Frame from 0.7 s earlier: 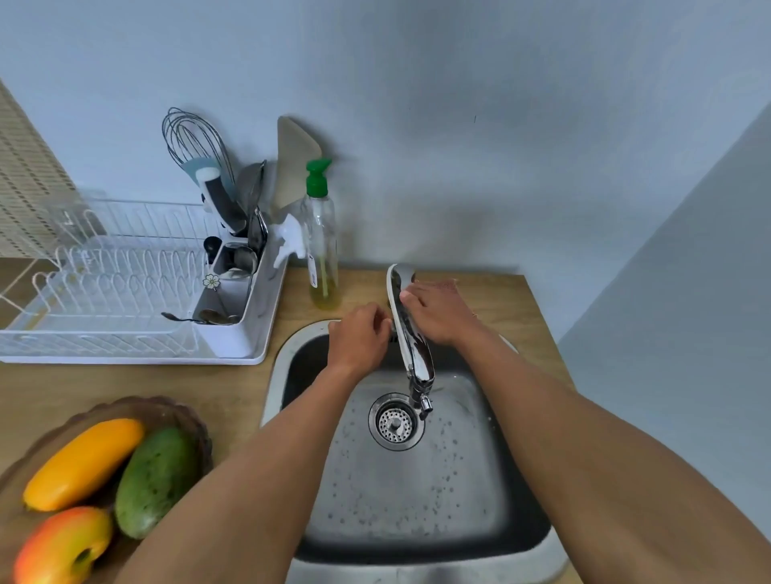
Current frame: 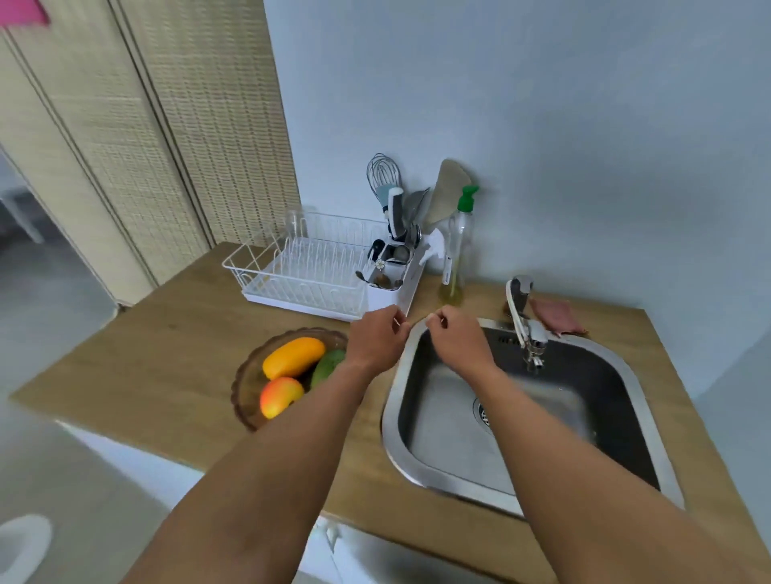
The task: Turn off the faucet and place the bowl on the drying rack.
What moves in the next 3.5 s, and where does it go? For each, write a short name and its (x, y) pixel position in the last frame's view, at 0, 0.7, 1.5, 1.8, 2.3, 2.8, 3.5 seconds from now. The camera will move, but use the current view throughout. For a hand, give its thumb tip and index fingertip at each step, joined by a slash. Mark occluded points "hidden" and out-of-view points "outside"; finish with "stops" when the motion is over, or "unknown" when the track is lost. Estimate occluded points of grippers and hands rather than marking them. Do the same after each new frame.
brown glass bowl of mangoes: (293, 376) (302, 386) (325, 408) (311, 396) (261, 283) (304, 243) (319, 248)
left hand: (407, 319)/(403, 325) (246, 380)/(237, 375) (261, 376)/(257, 391) (245, 371)/(240, 382) (194, 261)/(186, 275) (250, 219)/(243, 232) (273, 226)/(269, 236)
right hand: (432, 318)/(429, 332) (340, 414)/(344, 428) (384, 395)/(382, 402) (367, 376)/(366, 382) (328, 265)/(327, 282) (357, 227)/(356, 235) (359, 235)/(362, 240)

